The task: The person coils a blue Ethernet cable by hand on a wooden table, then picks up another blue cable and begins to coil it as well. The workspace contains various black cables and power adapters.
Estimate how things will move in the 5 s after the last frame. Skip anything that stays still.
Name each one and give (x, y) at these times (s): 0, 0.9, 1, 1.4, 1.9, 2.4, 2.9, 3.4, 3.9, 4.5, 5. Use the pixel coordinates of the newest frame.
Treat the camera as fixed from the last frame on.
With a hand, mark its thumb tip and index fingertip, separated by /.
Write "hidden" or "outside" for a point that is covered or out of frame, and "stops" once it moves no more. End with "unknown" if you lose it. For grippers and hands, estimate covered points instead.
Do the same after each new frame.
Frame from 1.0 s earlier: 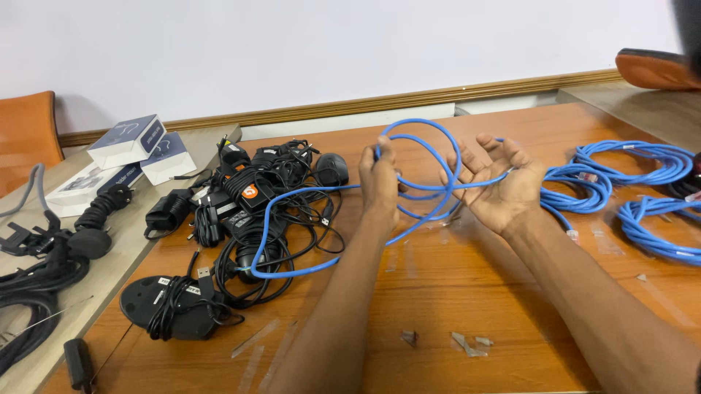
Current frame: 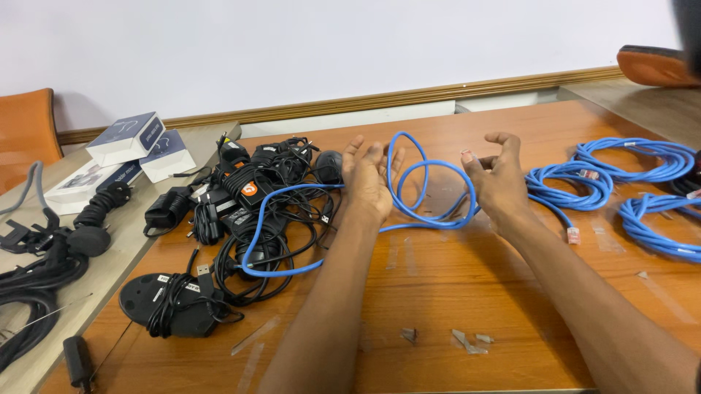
loose blue Ethernet cable: (422, 197) (430, 175) (430, 179) (410, 177) (425, 188) (422, 186) (419, 188) (426, 199) (429, 193) (445, 186) (445, 182)
left hand: (380, 146)/(362, 137) (418, 153)/(420, 167) (408, 148)/(410, 162) (385, 146)/(390, 168) (409, 142)/(383, 153) (353, 132)/(373, 124) (338, 155)/(361, 156) (405, 172)/(385, 140) (395, 185)/(387, 164) (365, 159)/(361, 140) (432, 174)/(436, 179)
right hand: (467, 158)/(488, 144) (511, 138)/(515, 138) (484, 150)/(478, 144) (419, 192)/(422, 191) (455, 149)/(445, 159) (488, 137)/(473, 156) (428, 186)/(458, 200) (452, 197)/(480, 209) (471, 198)/(478, 207) (481, 182)/(487, 182) (443, 166)/(440, 177)

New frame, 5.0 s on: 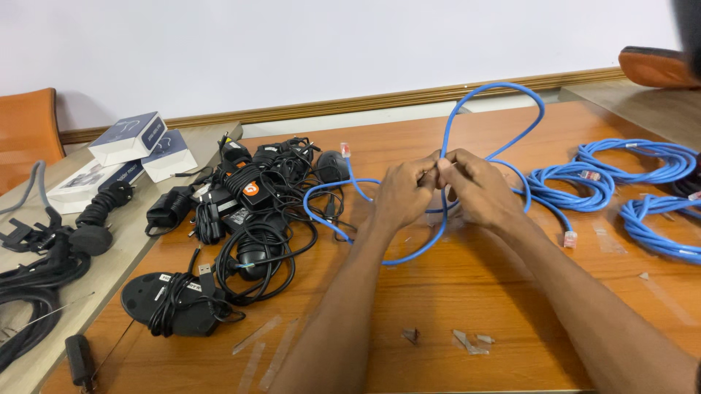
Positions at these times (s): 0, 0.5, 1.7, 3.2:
loose blue Ethernet cable: (445, 181) (448, 190) (447, 189) (441, 197)
left hand: (432, 173)/(436, 178) (445, 177)/(427, 188) (409, 174)/(397, 183) (387, 141)/(397, 138)
right hand: (443, 165)/(439, 176) (501, 138)/(485, 156) (534, 146)/(508, 154) (475, 141)/(462, 146)

